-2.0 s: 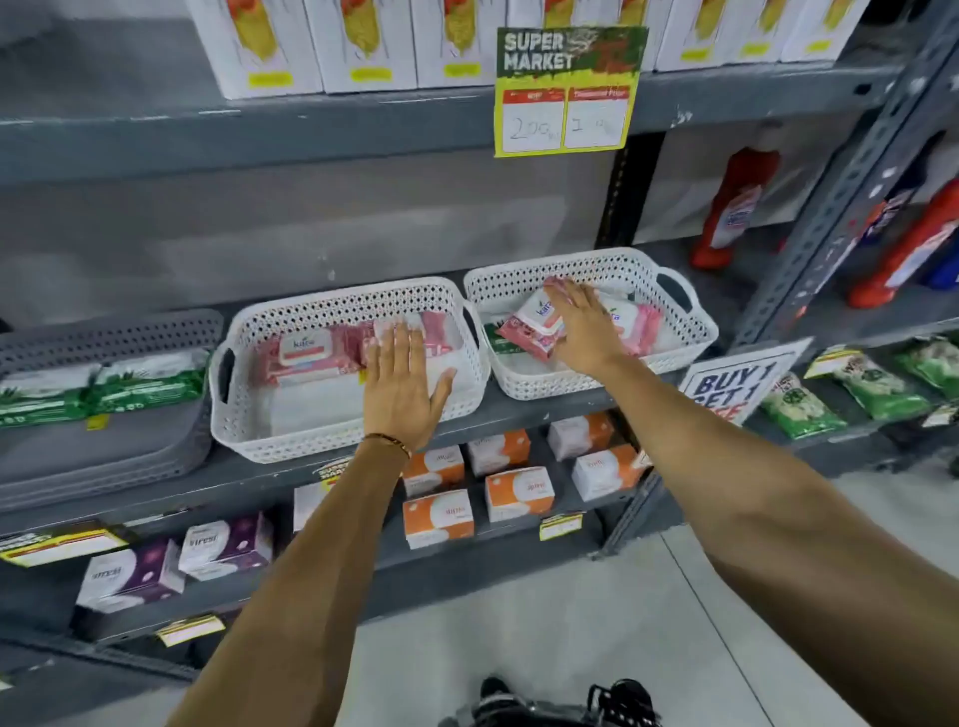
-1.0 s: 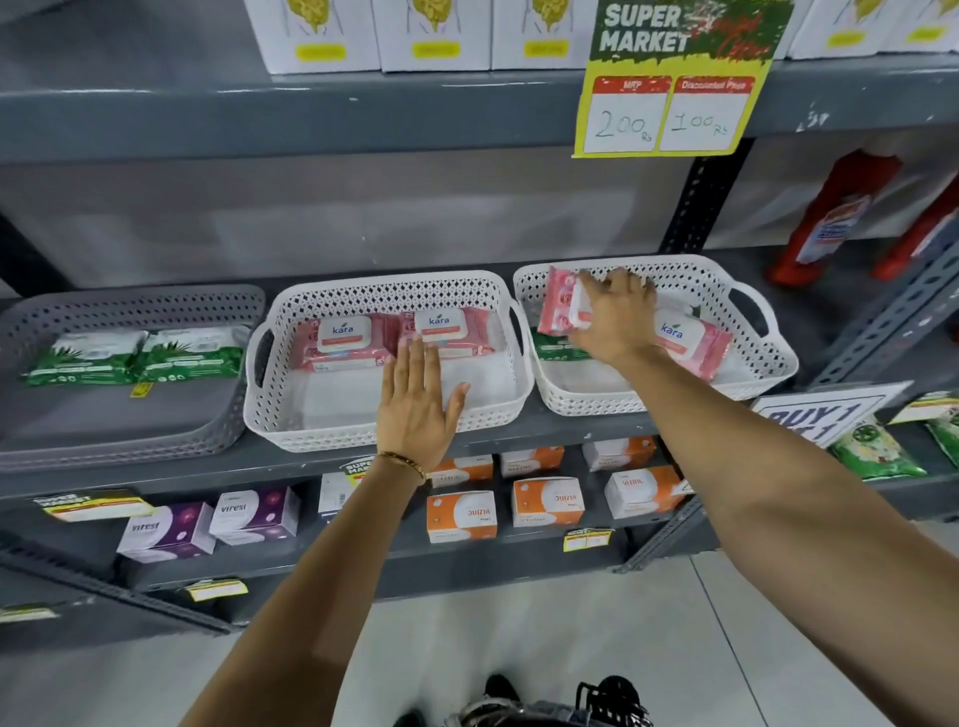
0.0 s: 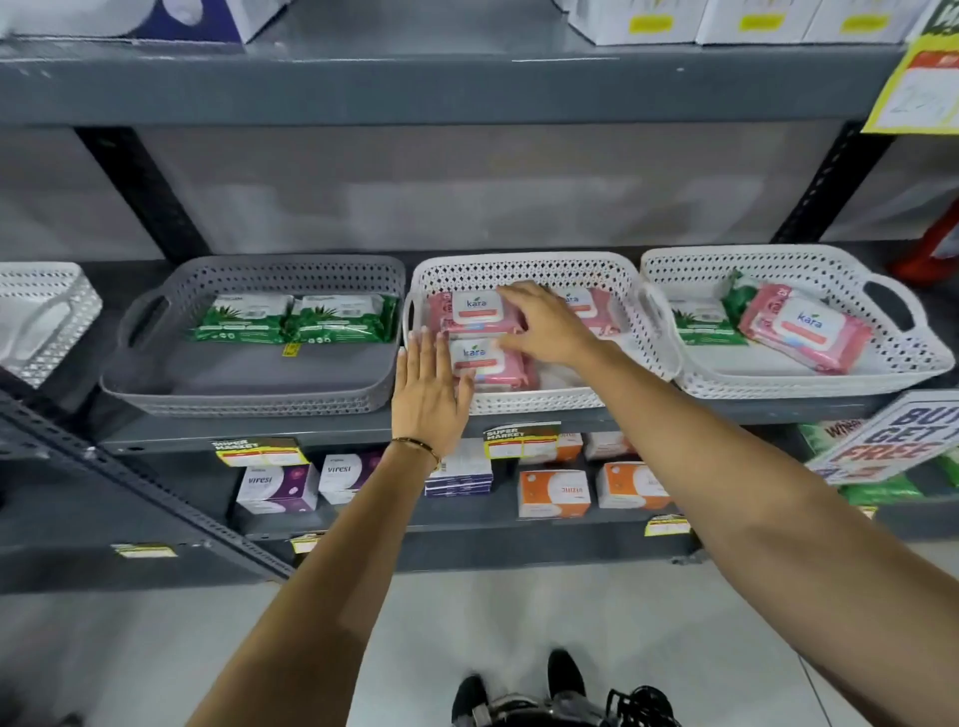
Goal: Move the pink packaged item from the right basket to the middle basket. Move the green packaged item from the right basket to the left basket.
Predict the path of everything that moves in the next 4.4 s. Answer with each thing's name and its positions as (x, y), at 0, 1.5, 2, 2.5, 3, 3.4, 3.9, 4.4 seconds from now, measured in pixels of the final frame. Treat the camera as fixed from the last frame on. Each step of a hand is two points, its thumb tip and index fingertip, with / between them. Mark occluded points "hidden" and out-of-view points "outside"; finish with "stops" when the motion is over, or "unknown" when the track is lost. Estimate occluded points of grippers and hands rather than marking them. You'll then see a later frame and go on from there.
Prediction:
pink Kara wipes pack: (805, 327) (754, 279) (573, 326) (589, 361) stops
green aloe wipes pack: (704, 322) (704, 322) (704, 322) (704, 322) (704, 322) (697, 319) (696, 314) (683, 268)
left hand: (469, 369)/(435, 332) (647, 359)/(593, 334) (522, 371)/(471, 353) (539, 370)/(498, 350) (587, 360)/(549, 344) (583, 363)/(553, 350) (589, 360)/(550, 342) (493, 370)/(458, 352)
right hand: (493, 340)/(499, 285) (757, 311)/(794, 258) (599, 357)/(580, 297) (661, 323)/(648, 285) (716, 342)/(701, 292) (689, 347)/(683, 290) (691, 342)/(694, 302) (669, 300)/(710, 259)

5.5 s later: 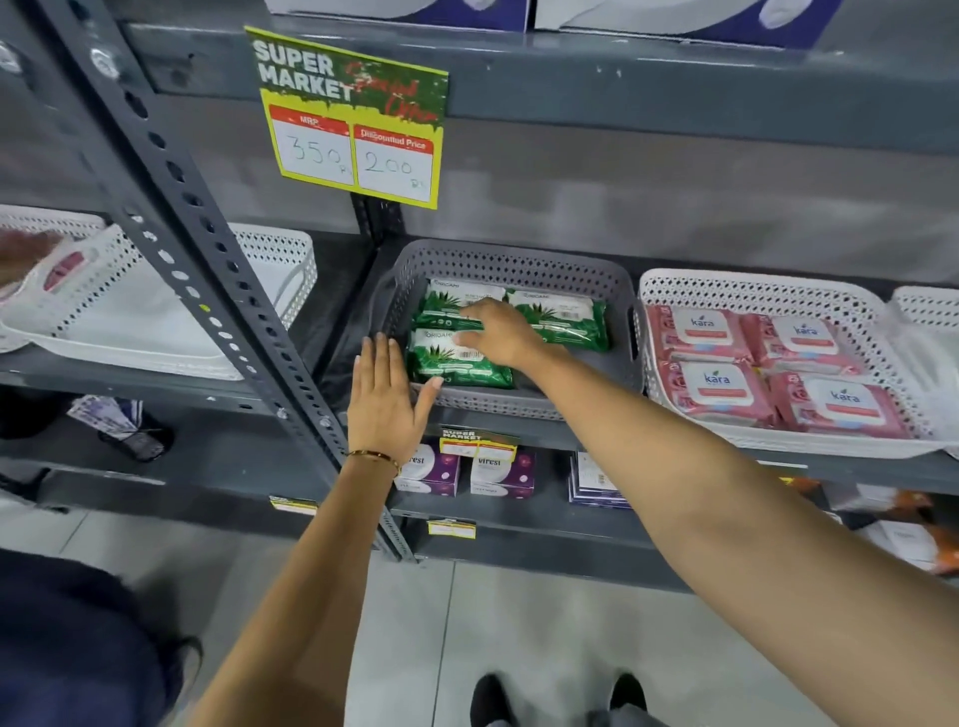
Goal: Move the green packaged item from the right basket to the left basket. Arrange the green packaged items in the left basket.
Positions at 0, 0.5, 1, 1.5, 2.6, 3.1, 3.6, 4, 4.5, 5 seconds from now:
green aloe wipes pack: outside outside outside outside outside outside (818, 270) (560, 320) (557, 366) (555, 369)
left hand: (437, 376)/(388, 343) (574, 385)/(526, 344) (811, 418)/(730, 378) (778, 406)/(709, 386) (765, 405)/(718, 398) (782, 409)/(724, 390) (634, 387)/(594, 356) (503, 378)/(465, 344) (489, 321)/(459, 295) (496, 321)/(477, 287)
right hand: (454, 337)/(464, 307) (649, 295)/(649, 267) outside outside outside outside (828, 303)/(848, 256) (589, 342)/(577, 292) (547, 315)/(576, 288) (517, 327)/(540, 295)

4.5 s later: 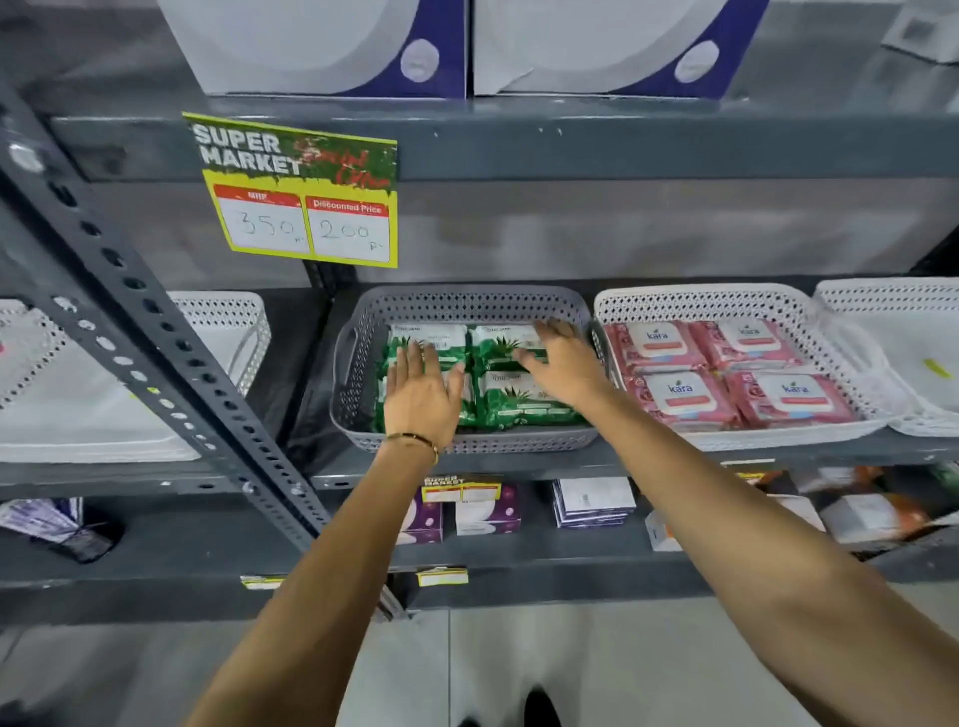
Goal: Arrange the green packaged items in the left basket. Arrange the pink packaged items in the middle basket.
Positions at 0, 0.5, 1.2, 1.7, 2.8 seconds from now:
left hand: (456, 363)/(423, 340) (462, 361)/(439, 328) (481, 335)/(456, 306) (702, 332)/(663, 298) (698, 357)/(672, 325)
right hand: (513, 350)/(536, 319) (484, 363)/(501, 329) (520, 327)/(535, 307) (750, 330)/(763, 300) (730, 351)/(735, 319)

